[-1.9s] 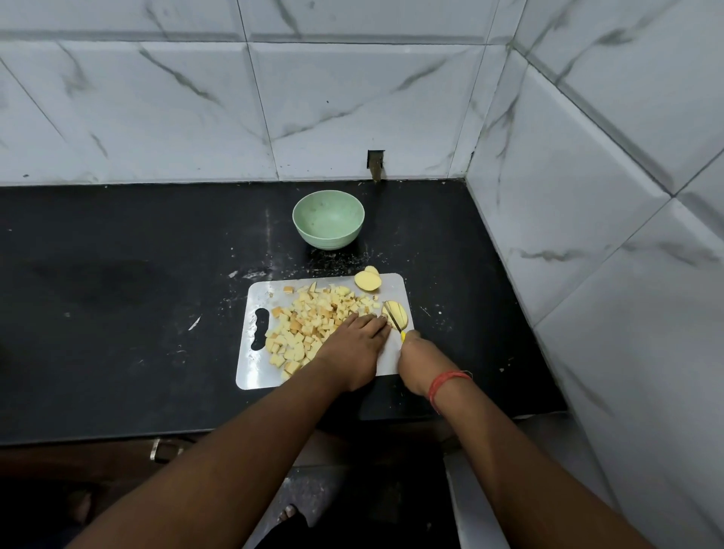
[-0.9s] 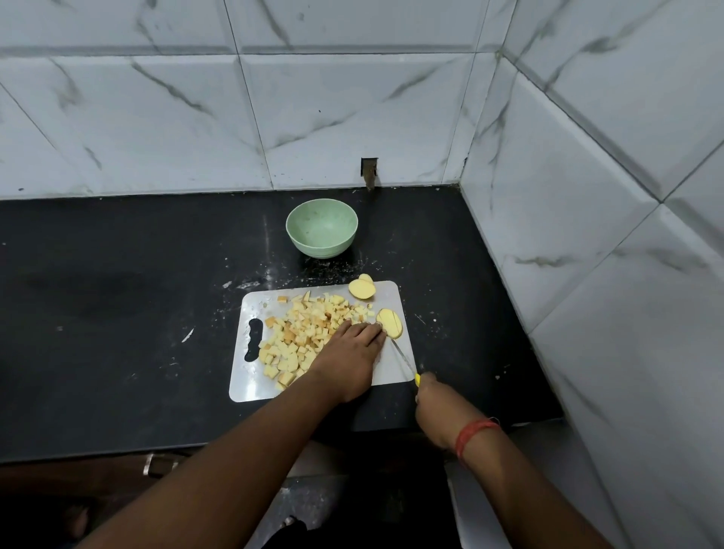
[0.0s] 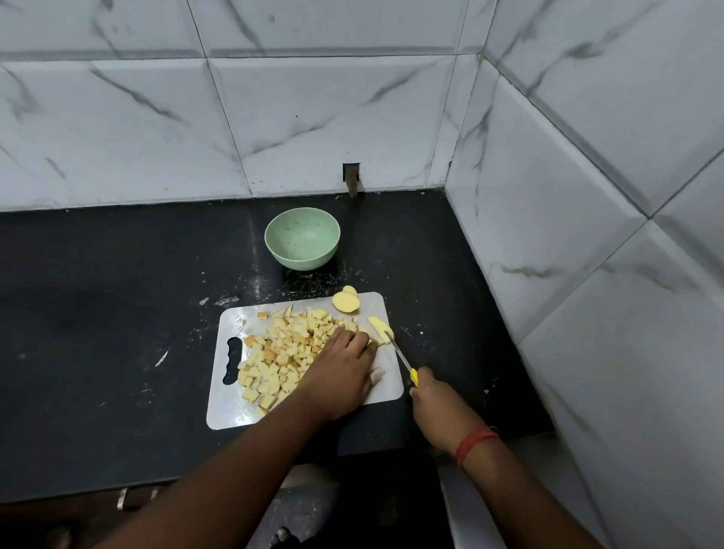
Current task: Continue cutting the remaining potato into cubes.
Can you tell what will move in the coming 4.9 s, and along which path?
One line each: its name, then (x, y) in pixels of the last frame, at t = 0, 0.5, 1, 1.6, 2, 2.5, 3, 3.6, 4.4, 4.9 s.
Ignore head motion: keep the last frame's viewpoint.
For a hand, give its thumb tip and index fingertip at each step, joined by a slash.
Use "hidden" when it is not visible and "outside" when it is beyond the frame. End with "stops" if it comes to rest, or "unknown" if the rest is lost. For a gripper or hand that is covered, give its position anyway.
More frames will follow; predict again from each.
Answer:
yellow-handled knife: (407, 364) (398, 371) (394, 374) (389, 374) (391, 375) (392, 388) (414, 362) (408, 368) (411, 382) (406, 376)
left hand: (380, 368)/(371, 343) (368, 377)/(362, 350) (366, 379)/(361, 352) (365, 380)/(357, 352) (365, 382)/(357, 350) (363, 380)/(355, 351) (388, 379)/(380, 350) (382, 370)/(371, 342) (373, 384)/(363, 352) (373, 383)/(364, 351)
right hand: (414, 388)/(417, 387) (405, 396)/(409, 397) (407, 401)/(406, 391) (405, 404)/(401, 390) (402, 400)/(404, 391) (406, 421)/(405, 415) (413, 385)/(419, 390) (410, 393)/(417, 395) (420, 411)/(421, 411) (415, 402)/(416, 402)

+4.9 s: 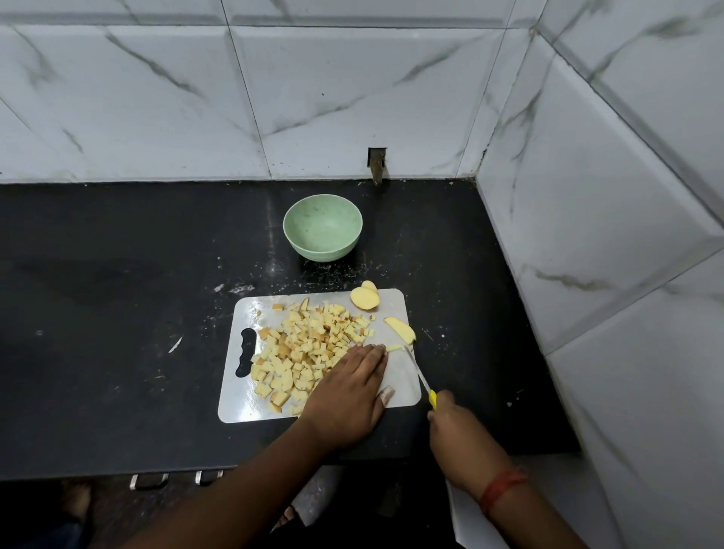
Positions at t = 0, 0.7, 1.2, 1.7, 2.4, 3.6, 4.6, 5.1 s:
yellow-handled knife: (424, 383) (410, 380) (401, 378) (421, 389) (435, 364) (421, 361) (424, 370) (421, 375)
scored potato slice: (400, 329) (400, 329) (400, 329) (400, 329) (398, 322) (388, 318) stops
right hand: (433, 410)/(434, 410) (425, 415)/(422, 399) (419, 411)/(419, 390) (425, 416)/(429, 421) (440, 390)/(447, 394) (431, 390)/(435, 381) (435, 398)/(436, 395) (430, 405)/(433, 404)

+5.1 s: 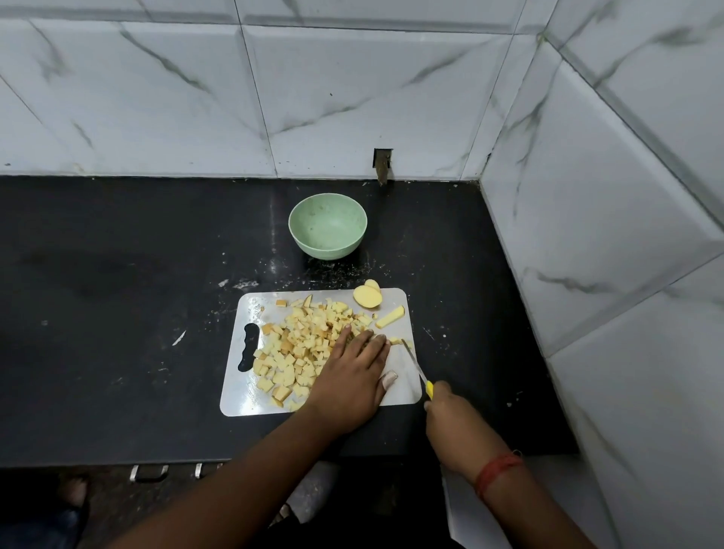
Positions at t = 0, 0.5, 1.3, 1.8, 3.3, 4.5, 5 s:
yellow-handled knife: (422, 374) (410, 373) (451, 368) (442, 362) (424, 360) (413, 357) (411, 356)
scored potato slice: (390, 317) (390, 317) (398, 313) (404, 326) (394, 316) stops
left hand: (391, 372)/(382, 343) (391, 372)/(380, 343) (402, 357)/(388, 328) (409, 359)/(400, 326) (394, 367)/(382, 339) (397, 360)/(385, 330) (396, 359)/(386, 329)
right hand: (431, 403)/(433, 403) (424, 410)/(424, 396) (449, 392)/(452, 401) (440, 385)/(446, 391) (431, 386)/(436, 386) (429, 392)/(424, 382) (424, 387)/(422, 379)

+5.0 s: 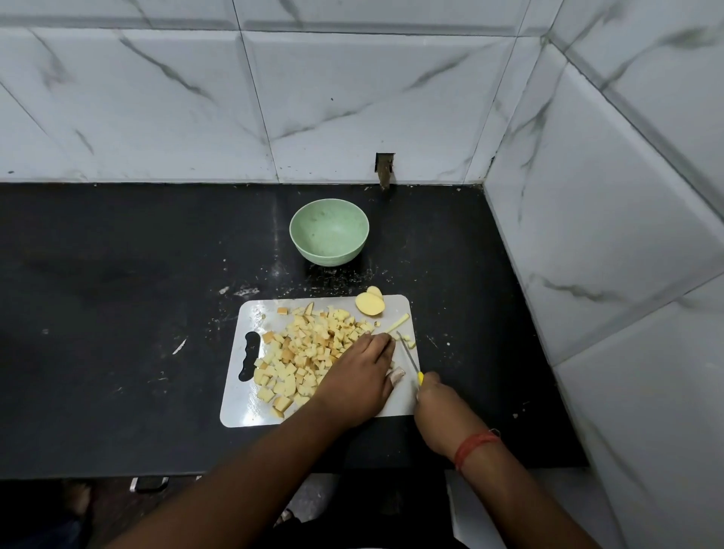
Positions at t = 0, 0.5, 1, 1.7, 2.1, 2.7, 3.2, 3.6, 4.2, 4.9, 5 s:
yellow-handled knife: (414, 364) (413, 364) (421, 377) (447, 353) (437, 357) (422, 350) (418, 354) (408, 355) (406, 356) (449, 344) (452, 347)
left hand: (399, 368)/(389, 337) (394, 371)/(384, 343) (394, 366)/(384, 341) (413, 357)/(395, 327) (399, 359)/(390, 325) (399, 360)/(388, 332) (398, 363)/(386, 330) (397, 356)/(383, 331) (389, 354)/(379, 333) (426, 361)/(416, 330) (425, 360)/(410, 331)
right hand: (427, 398)/(425, 388) (430, 395)/(425, 389) (431, 401)/(435, 410) (445, 375)/(448, 386) (439, 379)/(442, 381) (434, 380)/(434, 377) (434, 385)/(429, 381) (425, 384)/(423, 372) (425, 385)/(419, 376) (446, 369)/(450, 382) (447, 371)/(450, 384)

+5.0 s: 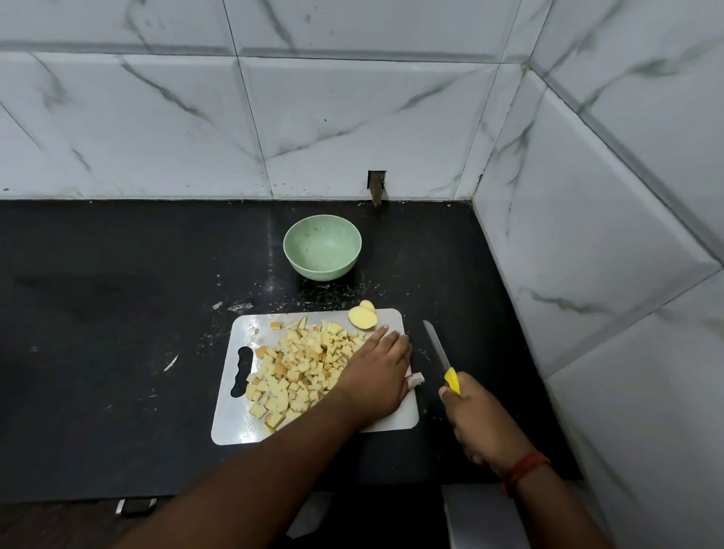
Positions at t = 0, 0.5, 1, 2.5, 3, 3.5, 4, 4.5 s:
yellow-handled knife: (443, 360) (442, 366) (440, 368) (439, 372) (439, 376) (428, 382) (416, 369) (411, 372)
large round potato slice: (362, 318) (365, 313) (364, 314) (399, 360) (396, 361) (397, 359) stops
left hand: (418, 374)/(403, 344) (381, 336)/(371, 314) (373, 334)/(369, 310) (395, 394)/(389, 369) (381, 384)/(373, 363) (396, 397)/(387, 365) (399, 397)/(392, 365) (401, 394)/(394, 362)
right hand: (440, 384)/(443, 397) (439, 390)/(445, 403) (437, 392)/(436, 395) (433, 396)/(432, 400) (433, 400)/(431, 400) (426, 402)/(430, 409) (422, 392)/(425, 391) (418, 402)/(422, 390)

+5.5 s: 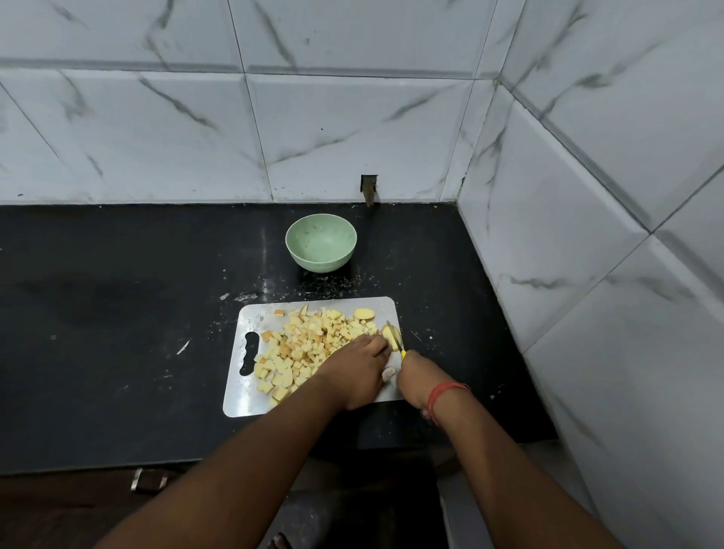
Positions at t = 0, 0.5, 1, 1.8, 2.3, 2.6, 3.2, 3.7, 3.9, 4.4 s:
yellow-handled knife: (400, 348) (412, 386) (397, 349) (419, 378) (396, 321) (386, 308) (416, 327) (413, 353) (409, 362) (415, 375)
large round potato slice: (391, 337) (391, 338) (392, 338) (392, 338) (391, 335) (383, 321) stops
left hand: (389, 364)/(385, 344) (379, 361)/(390, 334) (371, 366)/(384, 336) (374, 364)/(388, 334) (372, 365)/(390, 333) (382, 368)/(389, 347) (394, 375)/(384, 347) (390, 374)/(381, 347) stops
right hand: (407, 377)/(409, 366) (421, 415)/(422, 405) (395, 376)/(395, 373) (420, 399)/(422, 402) (401, 343)/(400, 327) (393, 328)/(390, 311) (412, 348)/(411, 344) (414, 374)/(417, 372) (416, 385)/(417, 381) (422, 401)/(423, 400)

